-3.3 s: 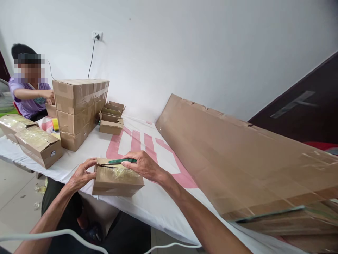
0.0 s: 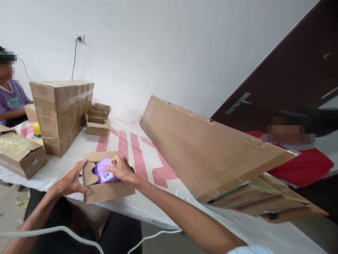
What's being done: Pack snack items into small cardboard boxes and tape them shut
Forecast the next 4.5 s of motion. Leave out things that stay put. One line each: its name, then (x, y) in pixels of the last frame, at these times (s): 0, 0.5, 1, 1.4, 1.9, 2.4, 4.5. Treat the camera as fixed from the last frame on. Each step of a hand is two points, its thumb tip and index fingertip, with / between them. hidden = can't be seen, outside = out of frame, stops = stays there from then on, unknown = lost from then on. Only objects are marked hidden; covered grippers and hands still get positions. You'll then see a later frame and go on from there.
small cardboard box: (108, 179) (113, 180) (113, 180) (113, 180) (113, 180) (113, 180) (116, 166)
purple packet: (106, 171) (112, 157) (105, 152) (105, 150) (102, 143) (101, 144) (103, 130)
left hand: (90, 191)/(92, 159) (92, 166)/(90, 147) (103, 152)/(103, 146) (99, 152)/(96, 145) (100, 153)/(99, 146) (98, 153)/(97, 150) (99, 128)/(96, 127)
right hand: (106, 168)/(112, 163) (122, 153)/(125, 149) (119, 143)/(117, 139) (115, 150)/(113, 142) (111, 142)/(110, 138) (109, 142)/(108, 140) (134, 171)/(133, 172)

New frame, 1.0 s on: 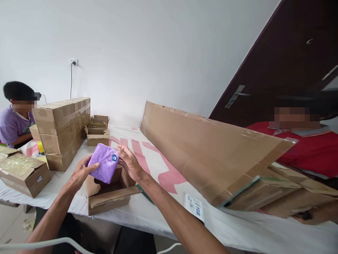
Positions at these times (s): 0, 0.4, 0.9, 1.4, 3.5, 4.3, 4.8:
green utility knife: (144, 193) (144, 193) (144, 193) (144, 193) (144, 193) (150, 169) (146, 187)
small cardboard box: (110, 190) (110, 190) (110, 190) (110, 190) (118, 177) (99, 138) (97, 142)
purple packet: (104, 163) (104, 161) (102, 155) (102, 155) (104, 141) (109, 141) (109, 141)
left hand: (101, 163)/(102, 157) (98, 164)/(96, 157) (100, 165)/(99, 158) (99, 165)/(98, 162) (100, 140)/(97, 139) (99, 146)/(103, 140) (87, 172)/(93, 157)
right hand: (115, 152)/(115, 149) (112, 160)/(111, 152) (110, 152)/(109, 149) (109, 153)/(108, 151) (137, 180)/(136, 181) (142, 179)/(141, 175) (146, 196)/(146, 198)

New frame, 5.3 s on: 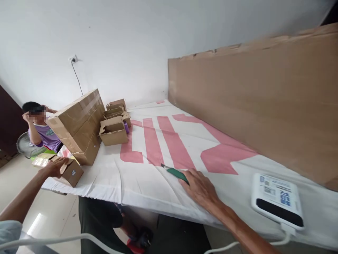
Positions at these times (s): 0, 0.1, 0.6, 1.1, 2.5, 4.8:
green utility knife: (177, 174) (177, 174) (157, 164) (139, 166) (114, 169) (162, 174)
small cardboard box: (69, 171) (67, 172) (114, 173) (118, 175) (128, 178) (129, 174)
left hand: (59, 177)/(70, 161) (66, 174)/(72, 162) (119, 169)/(116, 158) (95, 167)/(96, 165) (108, 177)/(110, 170) (113, 184)/(111, 159)
right hand: (182, 178)/(180, 177) (182, 178)/(181, 177) (158, 168)/(158, 170) (140, 168)/(139, 170) (126, 168)/(121, 168) (165, 165)/(161, 163)

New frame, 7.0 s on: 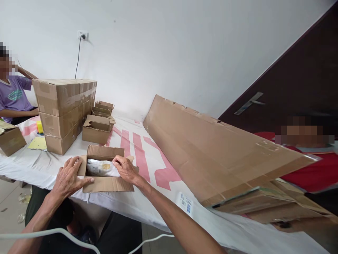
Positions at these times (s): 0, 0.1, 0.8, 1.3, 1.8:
small cardboard box: (105, 171) (107, 172) (113, 174) stops
white snack packet: (103, 168) (109, 164) (114, 150) (108, 129) (106, 131)
left hand: (91, 177)/(84, 163) (91, 176)/(84, 165) (103, 157)/(104, 150) (101, 137)/(98, 132) (97, 139)/(96, 131)
right hand: (114, 162)/(114, 166) (118, 155)/(118, 159) (128, 138)/(127, 141) (119, 136)/(116, 136) unknown

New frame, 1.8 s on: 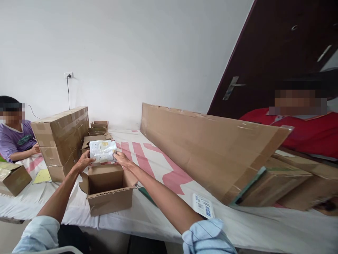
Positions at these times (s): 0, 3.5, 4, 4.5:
small cardboard box: (108, 189) (115, 189) (123, 192) (112, 174)
white snack packet: (103, 151) (101, 162) (104, 160) (103, 152)
left hand: (96, 160)/(95, 153) (90, 171)/(91, 162) (99, 162)/(99, 160) (97, 147)/(94, 147)

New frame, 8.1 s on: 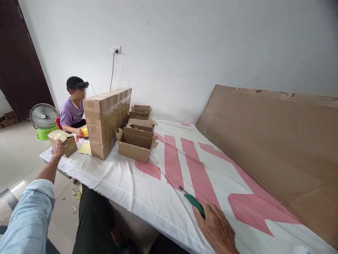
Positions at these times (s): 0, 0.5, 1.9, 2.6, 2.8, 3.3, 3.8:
green utility knife: (194, 202) (194, 202) (195, 200) (194, 197) (207, 207) stops
small cardboard box: (63, 143) (61, 143) (87, 160) (139, 184) (139, 184) (145, 181) (146, 177)
left hand: (67, 144)/(60, 143) (63, 145)/(60, 145) (76, 152)/(70, 150) (117, 167)/(116, 162) (115, 165)/(116, 164) (124, 166)/(122, 164) (129, 163)/(127, 160)
right hand: (196, 206)/(195, 207) (196, 206)/(197, 209) (196, 203)/(195, 200) (190, 197)/(188, 193) (165, 201)/(164, 184) (159, 190)/(158, 174) (160, 191)/(160, 173)

